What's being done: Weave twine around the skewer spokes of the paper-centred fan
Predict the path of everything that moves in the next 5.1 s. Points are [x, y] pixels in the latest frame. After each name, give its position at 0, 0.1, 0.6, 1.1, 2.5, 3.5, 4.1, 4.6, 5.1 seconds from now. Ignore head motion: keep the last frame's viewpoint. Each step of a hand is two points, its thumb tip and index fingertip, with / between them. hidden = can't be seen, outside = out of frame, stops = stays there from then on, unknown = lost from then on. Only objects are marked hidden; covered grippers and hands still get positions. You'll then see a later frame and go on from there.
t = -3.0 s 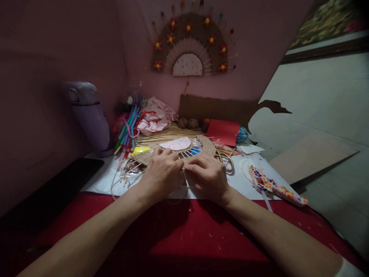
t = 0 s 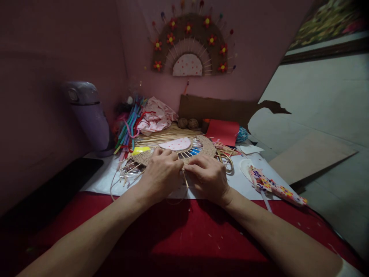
right hand: [188, 171]/[185, 170] [188, 171]/[185, 170] [188, 171]/[185, 170] [188, 171]/[185, 170] [187, 171]/[185, 171] [187, 172]/[185, 172] [187, 171]/[185, 173] [187, 170]/[185, 170] [203, 169]/[189, 153]

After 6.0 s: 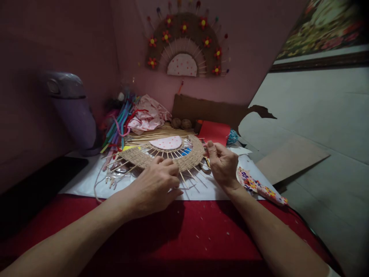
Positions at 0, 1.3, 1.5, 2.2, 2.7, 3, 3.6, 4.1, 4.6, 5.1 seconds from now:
woven twine and skewer fan with paper centre: [168, 155] [166, 155] [167, 155] [168, 157] [168, 157] [168, 156] [176, 160] [180, 156] [180, 157] [178, 158]
loose strand of jute twine: [180, 182] [175, 174] [176, 174] [174, 188] [174, 188] [174, 188] [174, 188] [174, 188] [183, 168] [173, 187]
left hand: [183, 190]/[176, 193] [172, 173]/[172, 180] [172, 173]/[172, 180] [170, 158]/[166, 163] [164, 164]/[159, 165] [167, 164]/[163, 162] [167, 161]/[170, 157] [174, 157]/[175, 158] [181, 169]/[182, 173] [167, 141]/[165, 146]
right hand: [209, 144]/[204, 147] [182, 168]/[182, 177] [182, 168]/[183, 177] [208, 147]/[200, 156] [202, 155]/[206, 160] [199, 155]/[201, 159] [200, 155]/[206, 162] [203, 156]/[208, 162] [191, 166]/[192, 170] [195, 162]/[192, 164]

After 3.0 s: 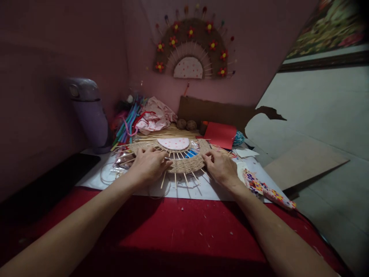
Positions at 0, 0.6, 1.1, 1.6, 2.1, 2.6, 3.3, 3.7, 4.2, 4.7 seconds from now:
woven twine and skewer fan with paper centre: [174, 155] [181, 159] [185, 156] stops
loose strand of jute twine: [176, 185] [176, 185] [176, 185] [187, 167] [177, 184] [177, 184] [186, 169] stops
left hand: [172, 162]/[168, 161] [172, 160]/[175, 156] [179, 156]/[180, 157] [185, 167]/[187, 171] [172, 140]/[170, 145] [174, 145]/[174, 150] [184, 170]/[182, 172] stops
right hand: [203, 155]/[205, 159] [204, 155]/[210, 162] [207, 155]/[213, 162] [195, 165]/[196, 170] [200, 161]/[196, 163] [199, 162]/[198, 166] [191, 169]/[190, 172] [191, 170]/[190, 172] [188, 171]/[188, 171] [188, 170]/[190, 170]

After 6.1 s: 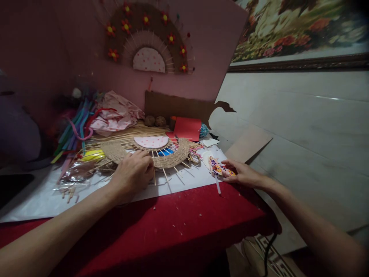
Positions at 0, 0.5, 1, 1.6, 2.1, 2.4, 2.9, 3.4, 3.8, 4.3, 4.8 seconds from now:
floral hot glue gun: [221, 170] [222, 168] [225, 163] [227, 165] [222, 171] [231, 166] [228, 168] [229, 175] [234, 174] [248, 178] [277, 171]
white rounded cardboard scrap: [208, 159] [208, 159] [214, 161] [214, 156] [211, 163] [214, 160] [215, 156] [211, 163] [218, 160] [225, 162] [218, 154]
left hand: [151, 166]/[149, 171] [150, 166]/[149, 172] [150, 167]/[149, 172] [150, 167]/[148, 173] [149, 169]/[149, 173] [150, 168]/[149, 174] [150, 169]/[149, 174] [150, 169]/[149, 174] [159, 162]/[155, 165] [217, 155]/[215, 158] [203, 149]/[206, 151]
right hand: [226, 179]/[221, 164] [229, 176]/[222, 168] [229, 173]/[222, 165] [232, 174]/[228, 168] [229, 181]/[225, 173] [237, 175]/[227, 171] [234, 179]/[231, 171] [237, 186]/[232, 178] [239, 185]/[235, 173] [250, 189]/[241, 176] [278, 181]/[272, 167]

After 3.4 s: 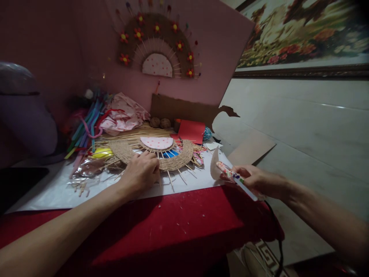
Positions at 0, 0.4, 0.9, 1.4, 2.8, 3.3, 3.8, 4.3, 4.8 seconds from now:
floral hot glue gun: [234, 177] [237, 176] [248, 181] [277, 176] [189, 156] [185, 166] stops
white rounded cardboard scrap: [216, 165] [223, 162] [230, 164] [222, 157] [214, 163] stops
left hand: [156, 168]/[155, 173] [165, 162]/[162, 165] [221, 158]/[219, 161] [207, 152]/[210, 153] [158, 169]/[159, 170] stops
right hand: [240, 188]/[235, 180] [243, 188]/[238, 176] [253, 192]/[245, 179] [281, 185]/[276, 172] [187, 155]/[181, 169] [181, 173]/[188, 185] [180, 171]/[188, 187] [180, 171]/[184, 191] [179, 171]/[183, 189]

